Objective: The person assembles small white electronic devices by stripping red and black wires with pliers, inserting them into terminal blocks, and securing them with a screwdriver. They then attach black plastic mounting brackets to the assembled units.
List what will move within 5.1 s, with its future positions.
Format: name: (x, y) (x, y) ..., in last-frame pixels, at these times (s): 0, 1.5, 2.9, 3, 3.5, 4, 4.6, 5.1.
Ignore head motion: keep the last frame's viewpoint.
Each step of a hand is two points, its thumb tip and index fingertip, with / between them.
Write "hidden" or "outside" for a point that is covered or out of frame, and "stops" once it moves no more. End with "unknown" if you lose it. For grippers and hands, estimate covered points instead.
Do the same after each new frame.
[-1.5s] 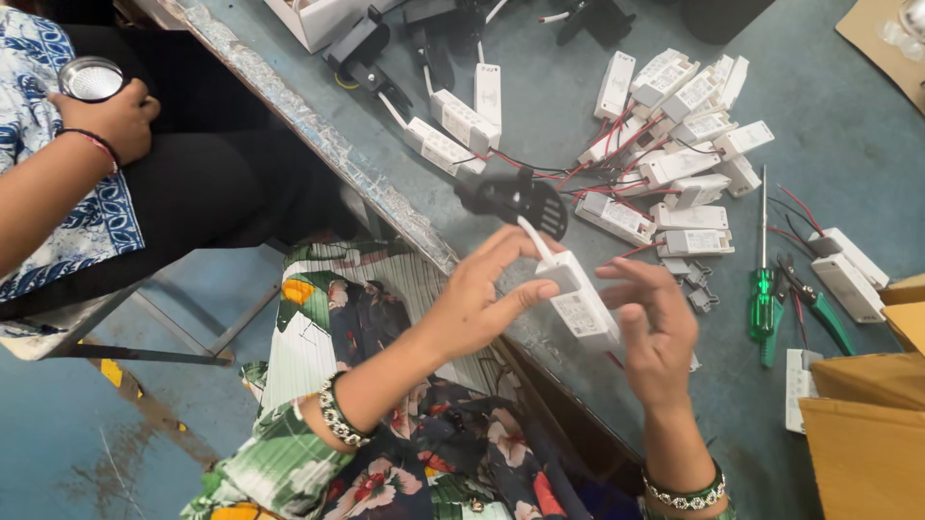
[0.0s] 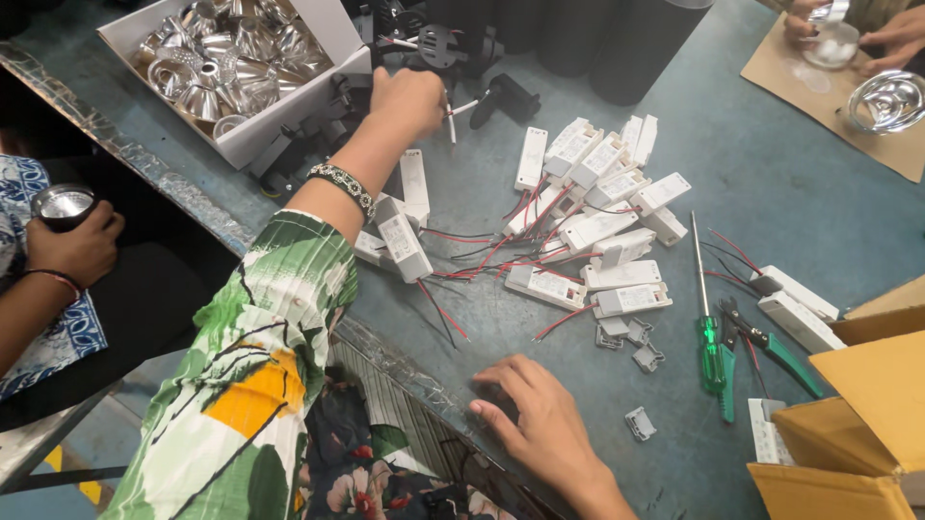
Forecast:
black mounting bracket with white cable: hidden (326, 202) (276, 317) (312, 326) (420, 352) (418, 349) (415, 345) (414, 336)
black mounting bracket with white cable: hidden (402, 146) (371, 258) (390, 263) (462, 280) (464, 296) stops
green-handled wire stripper pliers: (741, 337) (741, 337) (741, 337) (741, 337) (741, 337) (741, 337) (741, 337) (760, 349)
left hand: (436, 118)/(436, 110) (293, 37)/(305, 39) (290, 267)/(293, 255) (362, 301)/(367, 291) (519, 397)/(522, 386) (472, 401)/(483, 379) (479, 409)/(493, 393) (497, 415)/(512, 407)
right hand: (475, 408)/(482, 382) (481, 385)/(483, 364) (429, 193)/(425, 172) (492, 225)/(486, 207) (559, 391)/(552, 369) (531, 404)/(530, 385) (712, 369)/(759, 352) (737, 355)/(800, 351)

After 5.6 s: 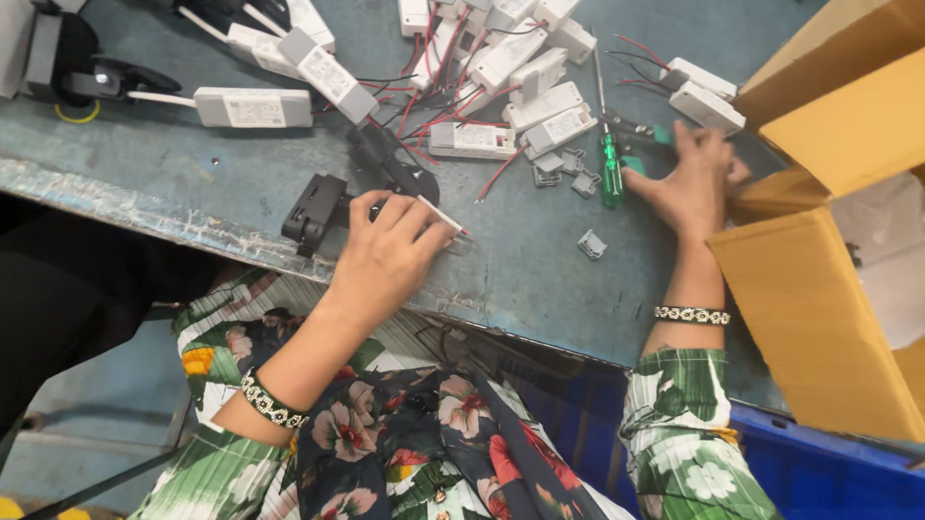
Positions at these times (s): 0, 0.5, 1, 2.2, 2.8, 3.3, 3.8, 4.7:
black mounting bracket with white cable: (324, 215) (273, 235) (295, 246) (300, 246) (307, 254) (314, 249) stops
green-handled wire stripper pliers: (643, 134) (485, 220) (467, 209) (503, 215) (477, 259) (448, 264) (460, 223) (467, 216)
left hand: (442, 244)/(448, 232) (416, 213)/(416, 208) (433, 227)/(441, 212) (438, 227)/(442, 214) (439, 218)/(441, 214) stops
right hand: (626, 173)/(680, 125) (497, 254)/(531, 163) (478, 247)/(499, 158) (500, 232)/(514, 190) (494, 298)/(478, 213) (470, 297)/(464, 194) (479, 267)/(488, 177) (490, 253)/(509, 178)

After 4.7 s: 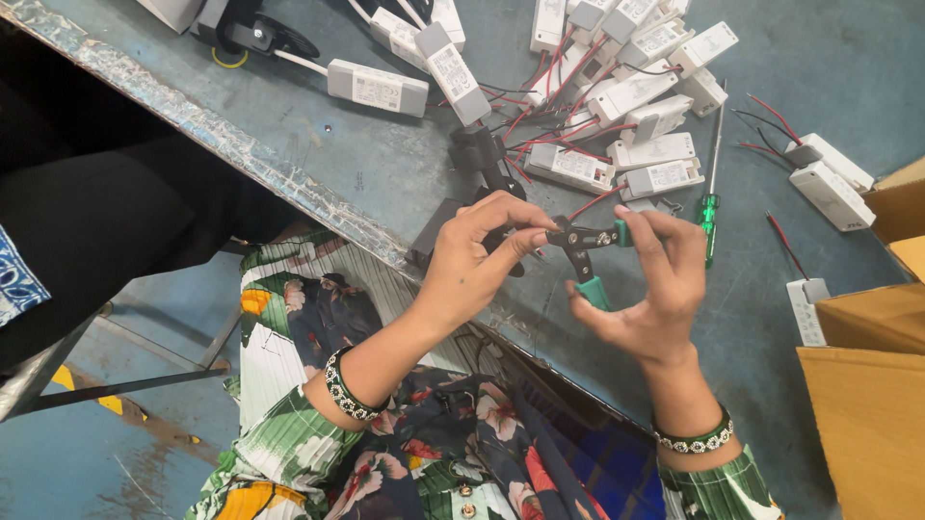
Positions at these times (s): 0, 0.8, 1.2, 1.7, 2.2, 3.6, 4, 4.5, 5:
black mounting bracket with white cable: (432, 235) (430, 236) (428, 237) (433, 234) (381, 181) (353, 136) stops
black mounting bracket with white cable: (483, 162) (483, 162) (483, 162) (483, 162) (483, 162) (463, 171) (463, 174) (458, 172) (458, 168)
green-handled wire stripper pliers: (580, 244) (579, 246) (578, 244) (695, 231) (739, 201) (581, 249) (584, 252) (651, 219) (606, 217)
left hand: (544, 235)/(547, 228) (544, 237)/(548, 229) (543, 237)/(546, 229) (553, 245)/(553, 225) (453, 242)/(471, 238) (548, 246)/(549, 240) (547, 247)/(546, 237) (549, 248)/(551, 241) (550, 252)/(551, 245)
right hand: (575, 279)/(623, 212) (577, 286)/(613, 214) (575, 289)/(608, 213) (663, 264)/(695, 200) (702, 260)/(706, 183) (590, 271)/(615, 205) (588, 276)/(607, 211) (597, 262)/(628, 195) (565, 258)/(597, 192)

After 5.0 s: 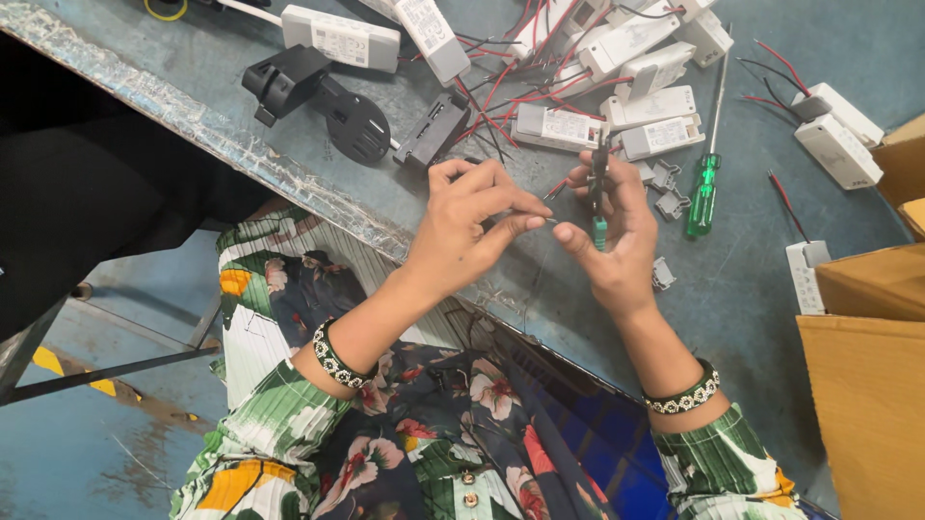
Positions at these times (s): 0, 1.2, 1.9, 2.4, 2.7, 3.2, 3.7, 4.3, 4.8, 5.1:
green-handled wire stripper pliers: (598, 185) (575, 202) (560, 205) (560, 208) (566, 211) (634, 177) (595, 166) (604, 162) (574, 219) (570, 216)
left hand: (538, 224)/(540, 216) (529, 211)/(529, 199) (523, 204)/(524, 197) (525, 207)/(525, 198) (523, 204)/(524, 195) (524, 206)/(520, 196) (527, 210)/(522, 198) (525, 216)/(527, 207) (533, 212)/(532, 200) (532, 214)/(535, 201)
right hand: (554, 230)/(589, 158) (542, 236)/(604, 160) (555, 234)/(594, 161) (558, 233)/(590, 172) (565, 232)/(591, 186) (582, 222)/(626, 156) (545, 214)/(588, 138) (550, 208)/(600, 140) (563, 253)/(608, 188) (559, 250)/(603, 187)

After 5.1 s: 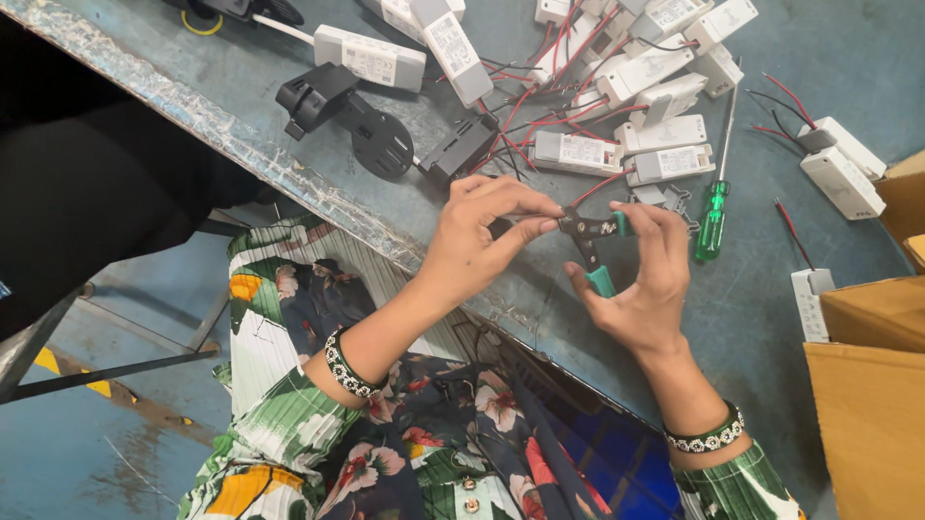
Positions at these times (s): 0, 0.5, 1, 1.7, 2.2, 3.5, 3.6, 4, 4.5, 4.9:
green-handled wire stripper pliers: (584, 233) (583, 234) (608, 229) (576, 214) (571, 215) (667, 187) (685, 183) (709, 188) (575, 211) (574, 212)
left hand: (549, 229)/(552, 216) (550, 230)/(553, 217) (546, 219)/(548, 207) (537, 199)/(546, 198) (538, 202)/(546, 200) (535, 199)/(542, 201) (530, 193)/(541, 192) (529, 174)/(541, 171) (534, 197)/(545, 195) (538, 201)/(547, 198)
right hand: (571, 265)/(619, 205) (573, 262)/(617, 216) (580, 260)/(628, 204) (563, 235)/(623, 170) (561, 234)/(614, 174) (610, 210)/(681, 164) (630, 204)/(702, 160) (653, 218)/(717, 169) (580, 246)/(619, 171) (579, 244)/(616, 174)

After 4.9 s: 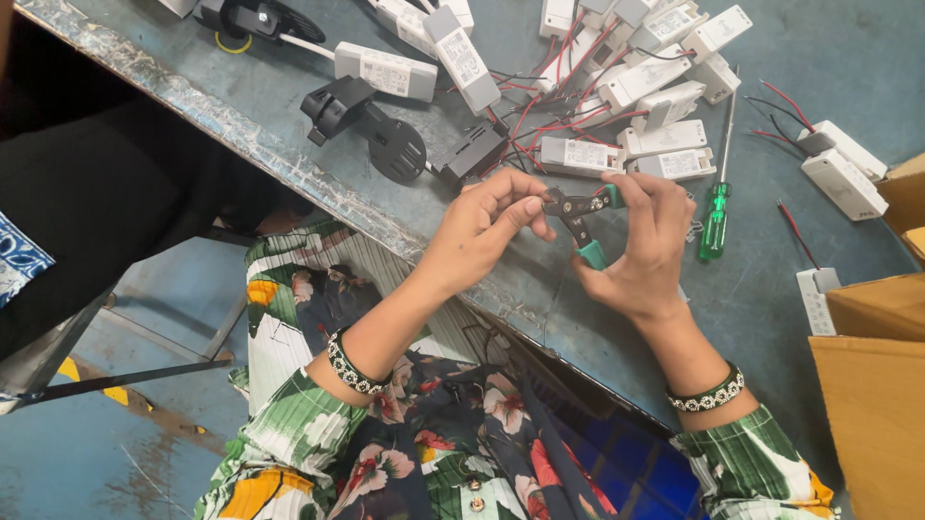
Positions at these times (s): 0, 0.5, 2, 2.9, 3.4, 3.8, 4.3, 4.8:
black mounting bracket with white cable: (470, 157) (473, 158) (474, 157) (449, 162) (455, 157) (472, 157) stops
green-handled wire stripper pliers: (572, 211) (573, 214) (775, 210) stops
white driver with grey cap and red wire: (672, 165) (672, 165) (664, 166) (586, 260) (586, 273) (586, 273) (592, 254) (568, 260)
left hand: (538, 201)/(547, 199) (539, 205)/(547, 203) (538, 228)/(532, 214) (515, 226)/(515, 219) (526, 228)/(527, 221) (538, 233)/(543, 218) (533, 229)/(536, 222) (535, 238)/(537, 227)
right hand: (579, 243)/(611, 174) (576, 244)/(607, 181) (676, 183)/(672, 147) (576, 245)/(580, 216) (545, 230)/(544, 229) (560, 234)/(556, 234) (583, 283)/(604, 243) (714, 217)/(735, 199)

